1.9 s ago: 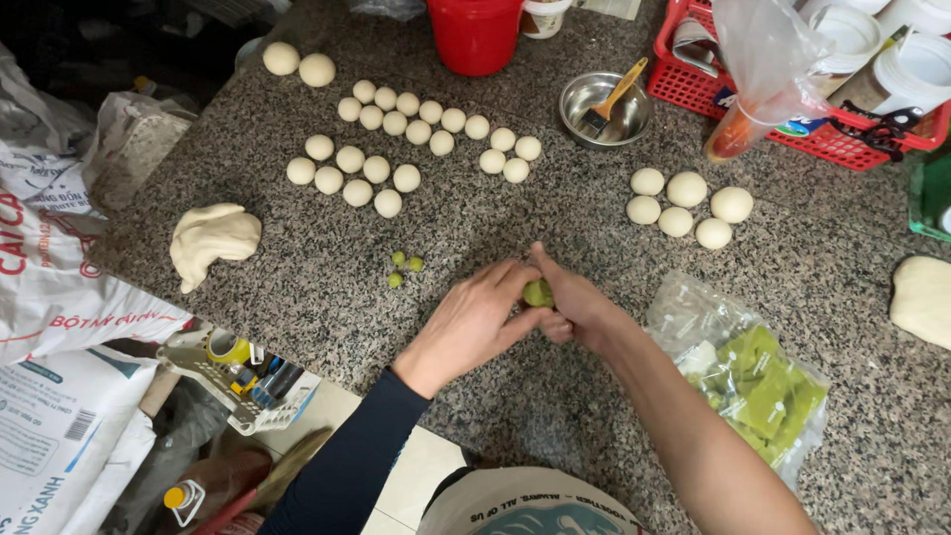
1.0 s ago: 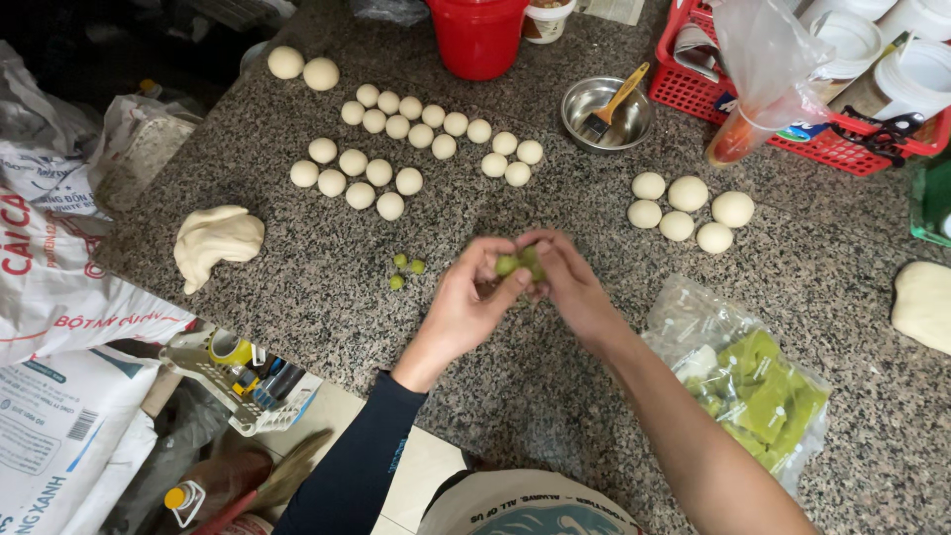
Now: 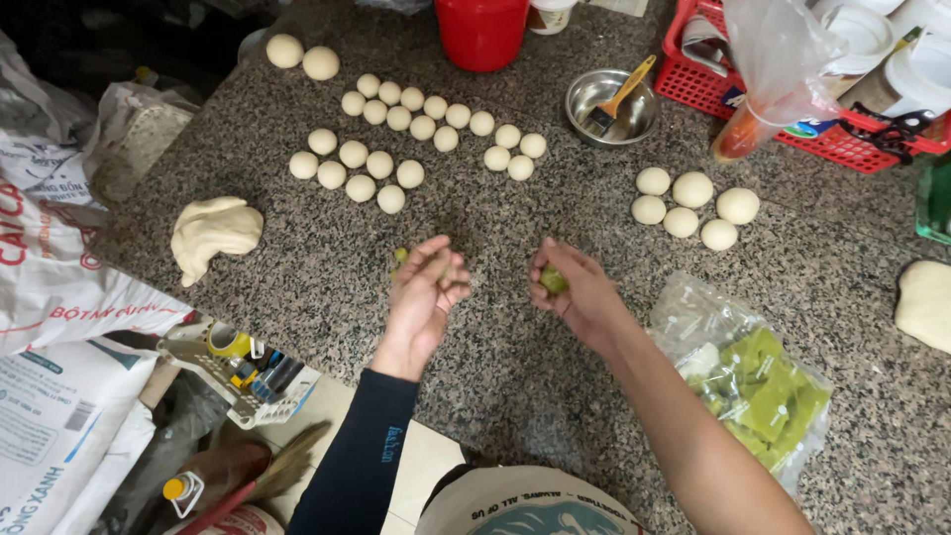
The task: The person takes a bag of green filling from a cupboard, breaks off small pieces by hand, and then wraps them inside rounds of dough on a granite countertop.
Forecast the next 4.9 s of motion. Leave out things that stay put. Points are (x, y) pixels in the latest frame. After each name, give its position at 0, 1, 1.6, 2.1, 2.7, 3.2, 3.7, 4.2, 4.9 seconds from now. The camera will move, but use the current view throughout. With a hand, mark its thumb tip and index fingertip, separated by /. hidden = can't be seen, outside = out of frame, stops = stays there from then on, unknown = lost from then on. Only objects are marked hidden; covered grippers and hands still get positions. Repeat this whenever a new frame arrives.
clear bag of green filling: (746, 380) (746, 380) (746, 380) (746, 380) (770, 422) (745, 406) (791, 379) (933, 505) outside
lump of green filling: (553, 279) (538, 297) (538, 295) (538, 293) (641, 354) (705, 389) hidden hidden hidden
small green filling ball: (446, 278) hidden hidden (387, 276) (387, 276) (387, 276) (387, 276) (387, 276) hidden
left hand: (440, 245)/(448, 241) (389, 255)/(403, 294) (396, 249)/(393, 245) (423, 261)/(422, 243) (630, 325)/(645, 336) (662, 383)/(647, 386) (812, 385)/(808, 380) outside outside
right hand: (546, 239)/(543, 268) (522, 257)/(522, 285) (528, 260)/(542, 301) (568, 260)/(527, 276) (848, 352)/(791, 347) (861, 354)/(852, 337) (929, 362)/(850, 345) outside/(942, 486) outside

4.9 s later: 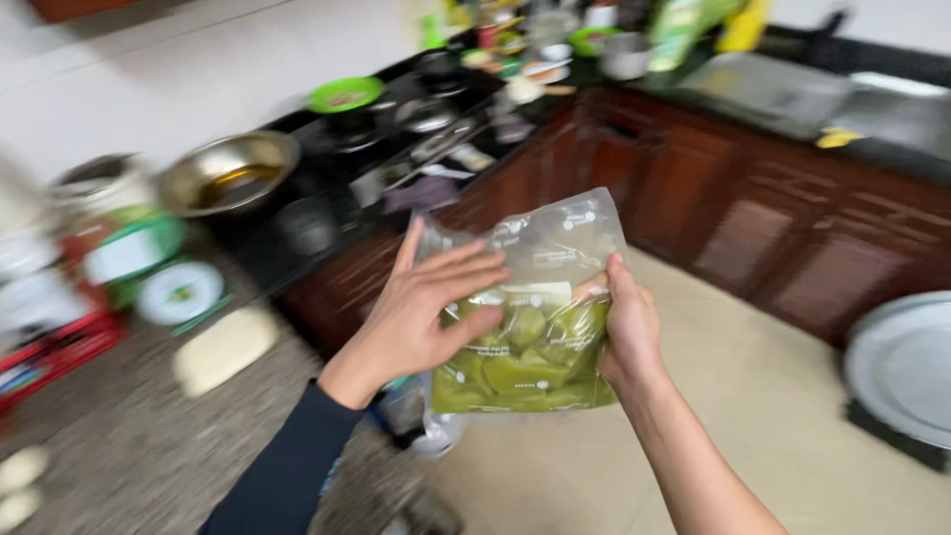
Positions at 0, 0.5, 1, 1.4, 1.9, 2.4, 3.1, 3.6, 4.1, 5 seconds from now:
clear bag of green filling: (526, 315) (618, 159) (615, 0) outside outside outside outside outside hidden hidden
left hand: (484, 309)/(501, 272) (543, 135)/(615, 132) outside outside outside outside outside outside outside (531, 150)/(512, 133)
right hand: (619, 257)/(583, 291) (710, 113)/(705, 111) outside outside outside outside outside outside outside (492, 84)/(472, 108)

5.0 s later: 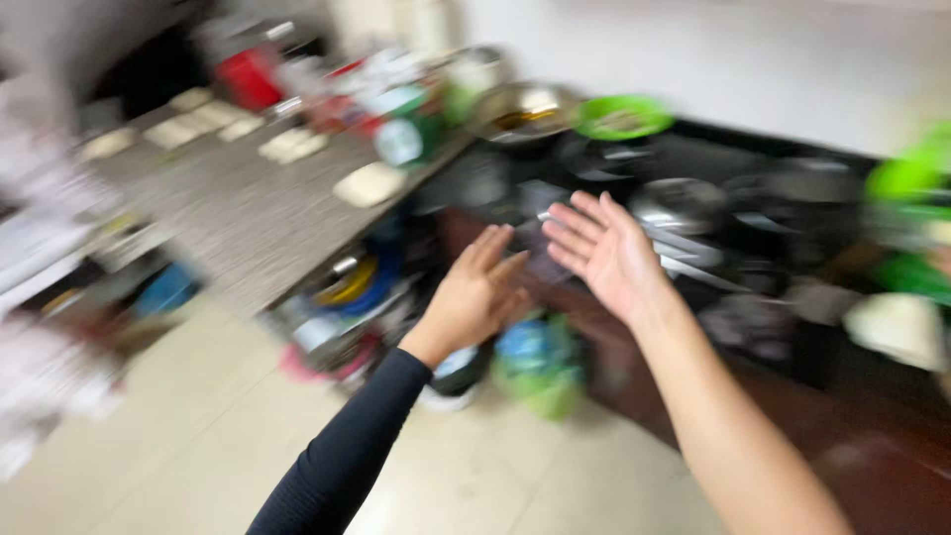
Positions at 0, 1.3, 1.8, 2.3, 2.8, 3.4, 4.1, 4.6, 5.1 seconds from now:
white dough ball: hidden (192, 70) (192, 70) (192, 70) (184, 104) (196, 111) (256, 99) (256, 107) (248, 116)
left hand: (521, 296)/(523, 253) outside outside (52, 31)/(63, 26) (122, 61)/(131, 55) (145, 68)/(152, 61) (140, 4)/(158, 1) (169, 13)/(189, 36) (178, 26)/(193, 46)
right hand: (608, 197)/(573, 199) (78, 109)/(81, 116) (128, 57)/(131, 64) (114, 4)/(118, 13) (169, 49)/(177, 54) (168, 50)/(176, 59) (176, 28)/(189, 31) (183, 49)/(194, 51) (176, 52)/(182, 55)

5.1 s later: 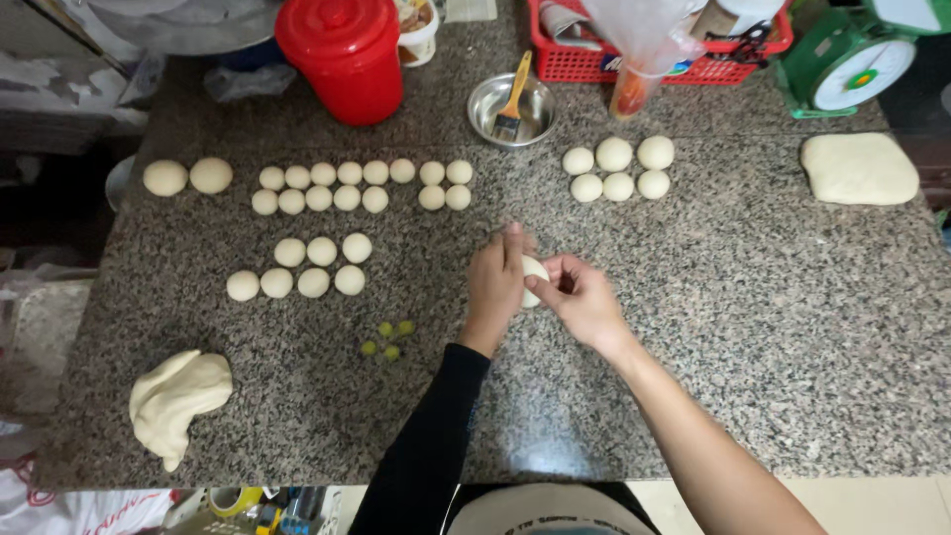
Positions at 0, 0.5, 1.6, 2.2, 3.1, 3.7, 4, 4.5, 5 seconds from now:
small green filling ball: (369, 348) (369, 348) (520, 294) hidden hidden hidden (565, 306) hidden hidden
white dough ball: (532, 281) (510, 275) (523, 294) (546, 289) (542, 315) (534, 296) (557, 312) (566, 310) (556, 302)
left hand: (516, 229)/(528, 247) (489, 253)/(501, 257) (515, 310)/(518, 282) (530, 300)/(530, 262) (533, 307)/(546, 283) (541, 316)/(530, 274) (546, 301)/(545, 294) (563, 303)/(562, 291) (562, 300)/(557, 290)
right hand: (531, 282)/(534, 279) (524, 282)/(516, 277) (537, 289)/(515, 283) (545, 289)/(529, 274) (549, 304)/(535, 292) (542, 294)/(528, 278) (569, 253)/(537, 288) (557, 262)/(528, 271) (563, 262)/(528, 253)

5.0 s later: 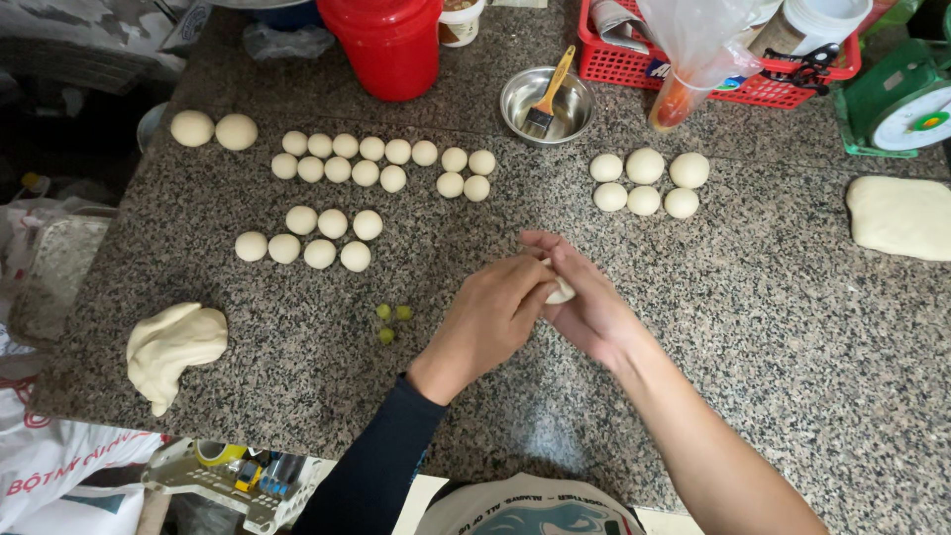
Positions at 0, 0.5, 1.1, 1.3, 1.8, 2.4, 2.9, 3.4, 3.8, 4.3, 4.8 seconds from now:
white dough ball: (557, 287) (554, 278) (550, 271) (546, 279) (539, 278) (547, 274) (549, 267) (542, 264) (506, 235) (422, 239) (375, 241)
left hand: (558, 286)/(553, 275) (553, 291)/(554, 274) (553, 293)/(540, 266) (544, 290)/(536, 281) (539, 285)/(532, 280) (543, 291)/(537, 262) (551, 283)/(539, 269) (543, 270)/(532, 264) (506, 251)/(505, 210) (496, 236)/(492, 234) (424, 248)/(402, 219)
right hand: (559, 246)/(524, 239) (579, 223)/(523, 241) (575, 221)/(537, 214) (572, 225)/(517, 246) (558, 223)/(513, 242) (563, 213)/(527, 227) (564, 209)/(537, 207) (553, 217)/(528, 204) (542, 212)/(496, 206) (527, 242)/(498, 250) (495, 246)/(479, 254)

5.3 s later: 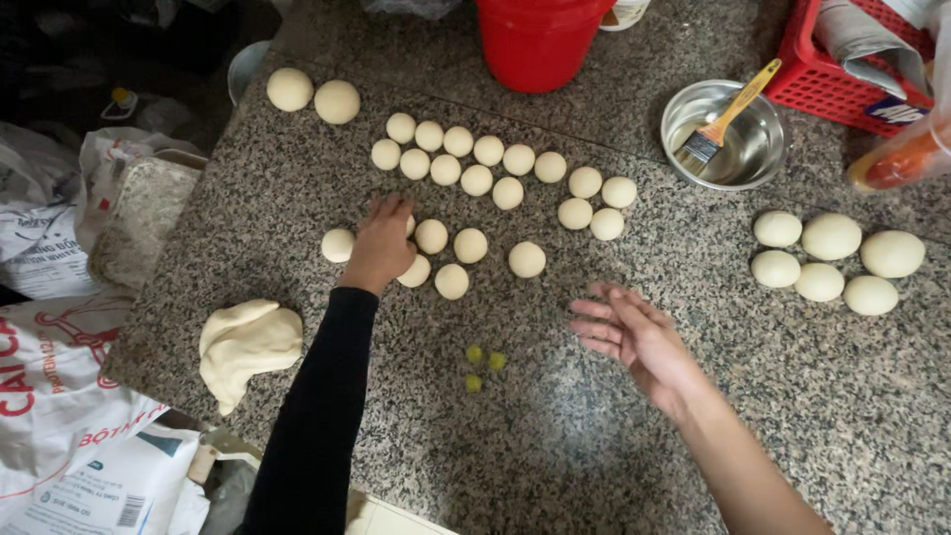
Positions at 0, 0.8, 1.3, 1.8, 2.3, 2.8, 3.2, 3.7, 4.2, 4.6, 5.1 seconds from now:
small green filling ball: (474, 354) (474, 354) (474, 354) (474, 354) (485, 327) (492, 309) hidden hidden hidden (677, 408) hidden
white dough ball: (401, 224) outside outside outside (682, 434) (683, 445) outside hidden hidden hidden hidden
left hand: (404, 240)/(409, 195) (608, 330)/(595, 263) (593, 271)/(601, 284) (572, 259)/(581, 292) (538, 316)/(549, 299) (500, 311)/(487, 299) (616, 354)/(634, 314) (633, 356)/(658, 316) (634, 372)/(664, 328) (646, 363)/(674, 322) (642, 369)/(671, 336)
right hand: (616, 294)/(591, 287) (613, 297)/(600, 276) (611, 328)/(606, 315) (591, 332)/(592, 326) (615, 323)/(604, 308) (618, 322)/(599, 313) (633, 325)/(610, 306) (644, 330)/(626, 306) (654, 355)/(634, 323) (658, 363)/(629, 330) (652, 344)/(629, 304)

